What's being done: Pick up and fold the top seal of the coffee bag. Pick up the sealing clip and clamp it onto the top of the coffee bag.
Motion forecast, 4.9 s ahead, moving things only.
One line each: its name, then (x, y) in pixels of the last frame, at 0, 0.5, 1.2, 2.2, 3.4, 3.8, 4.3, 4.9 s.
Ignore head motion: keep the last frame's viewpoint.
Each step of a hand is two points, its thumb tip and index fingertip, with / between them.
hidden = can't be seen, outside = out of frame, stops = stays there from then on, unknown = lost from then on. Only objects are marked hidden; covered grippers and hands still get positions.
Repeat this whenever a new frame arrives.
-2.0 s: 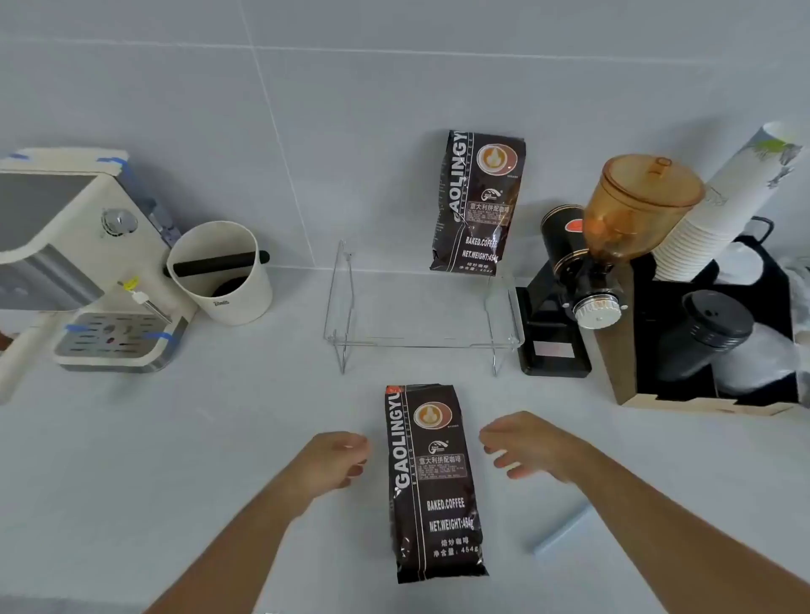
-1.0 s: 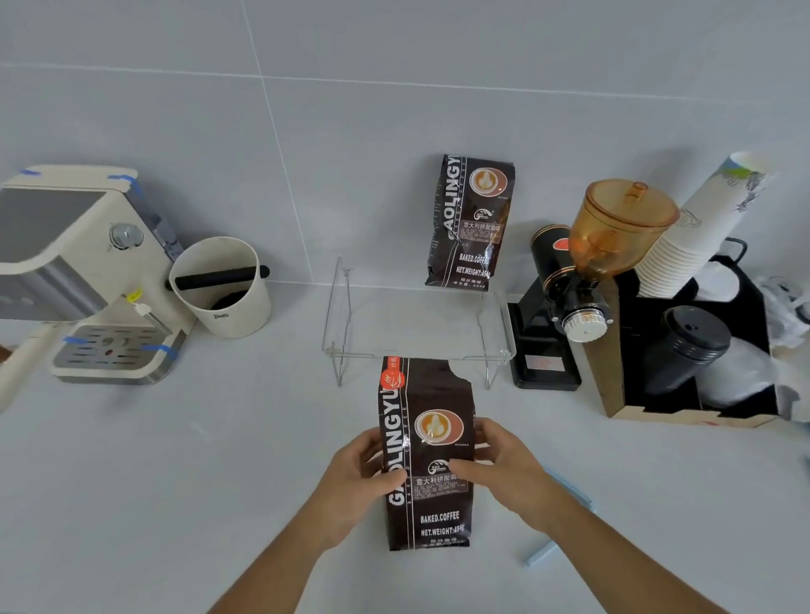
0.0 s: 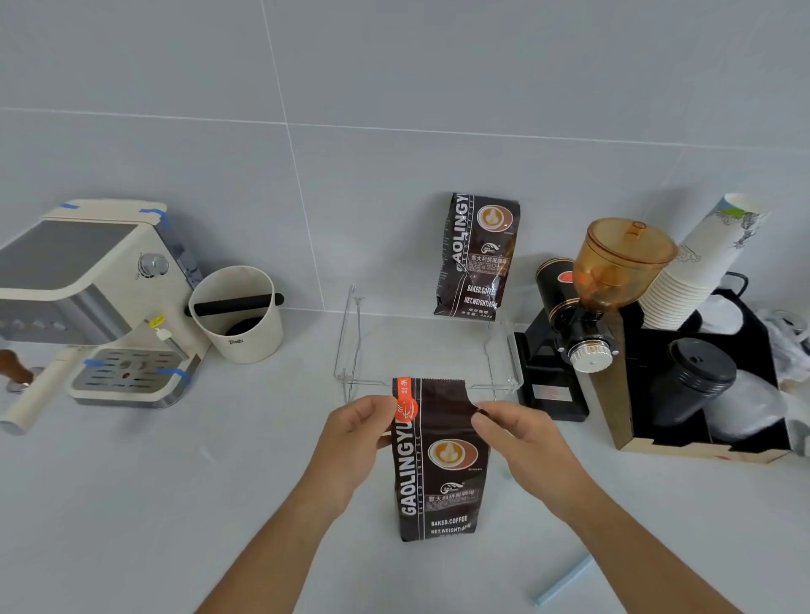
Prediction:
dark brown coffee bag: (438, 460) (438, 464) (440, 478) (432, 492) (439, 501) (434, 500) (436, 494) (437, 494)
light blue sealing clip: (568, 577) (568, 577) (568, 577) (568, 577) (568, 577) (568, 577) (584, 522) (593, 491)
left hand: (395, 400)/(411, 415) (392, 408)/(404, 418) (406, 427)/(408, 401) (407, 471)/(414, 443) (405, 458)/(414, 464) (396, 457)/(407, 464) (377, 461)/(401, 452) (380, 466)/(390, 453)
right hand: (473, 418)/(458, 412) (463, 413)/(466, 389) (455, 429)/(448, 417) (445, 437)/(440, 441) (476, 457)/(467, 454) (573, 486)/(560, 480) (604, 540)/(599, 548) (603, 514)/(602, 520)

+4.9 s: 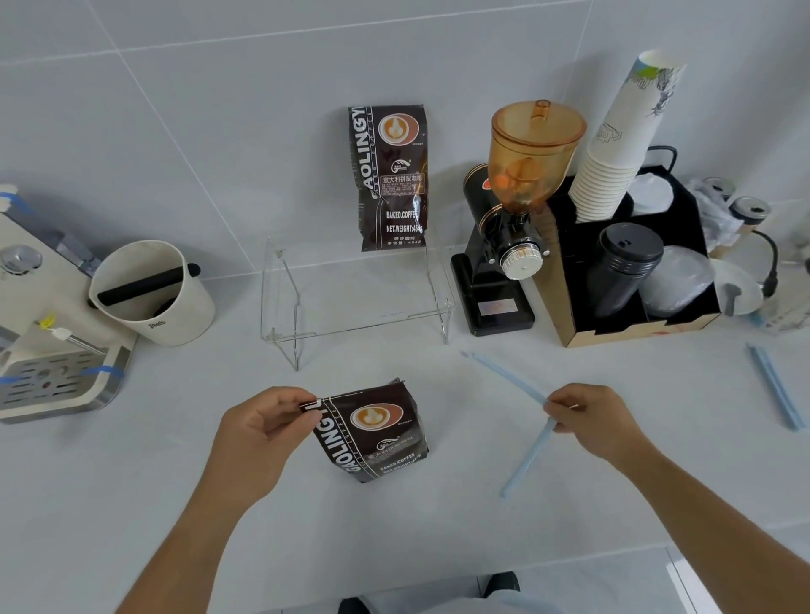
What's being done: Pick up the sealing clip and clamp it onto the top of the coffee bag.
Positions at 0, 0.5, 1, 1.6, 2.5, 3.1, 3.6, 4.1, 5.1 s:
dark brown coffee bag: (371, 430) (369, 429) (367, 432) (365, 434) (363, 436) (365, 434) (365, 434) (365, 434) (357, 409)
light blue sealing clip: (529, 392) (420, 341) (339, 432) (325, 417) (315, 414) (319, 407) (324, 408) (324, 397) (327, 359)
left hand: (314, 417)/(317, 403) (317, 406)/(332, 397) (319, 408)/(330, 400) (315, 417)/(326, 401) (320, 418)/(324, 401) (306, 431)/(303, 380) (310, 416)/(280, 420) (307, 403)/(283, 418) (335, 437)/(333, 408)
right hand: (550, 409)/(548, 415) (460, 361)/(453, 362) (403, 377)/(395, 375) (404, 390)/(392, 374) (399, 398)/(387, 385) (401, 389)/(391, 384) (400, 391)/(395, 385) (397, 386)/(393, 369) (400, 402)/(380, 395)

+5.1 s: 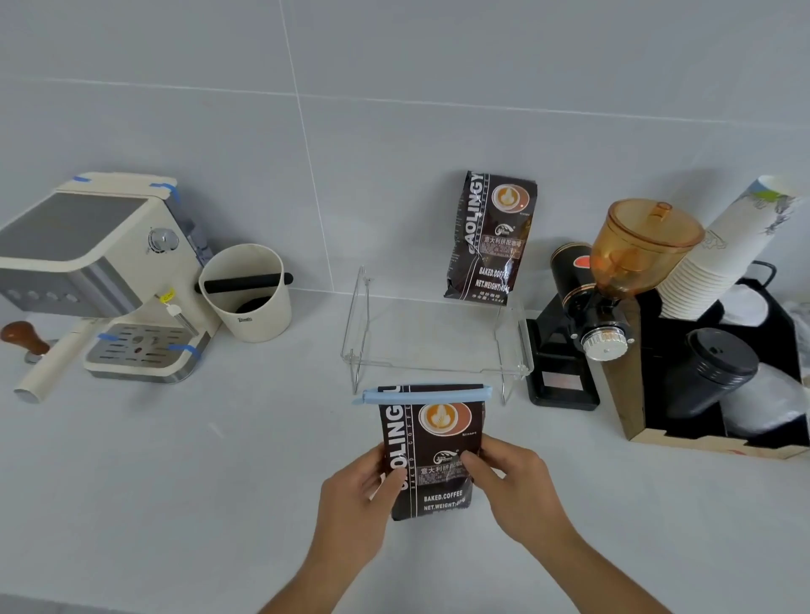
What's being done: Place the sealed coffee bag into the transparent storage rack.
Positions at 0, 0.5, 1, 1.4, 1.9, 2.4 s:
dark brown coffee bag: (430, 451) (419, 325) (405, 229) stops
light blue sealing clip: (425, 396) (417, 255) (404, 167) (402, 187) (399, 178) (402, 173)
left hand: (397, 472)/(401, 443) (377, 352)/(383, 320) (374, 252)/(380, 223) (377, 249)/(383, 222) (380, 237)/(386, 212) (382, 232)/(391, 214)
right hand: (468, 454)/(453, 442) (461, 332)/(446, 323) (444, 244)/(427, 231) (432, 244)/(422, 236) (426, 242)/(419, 226) (425, 240)/(422, 225)

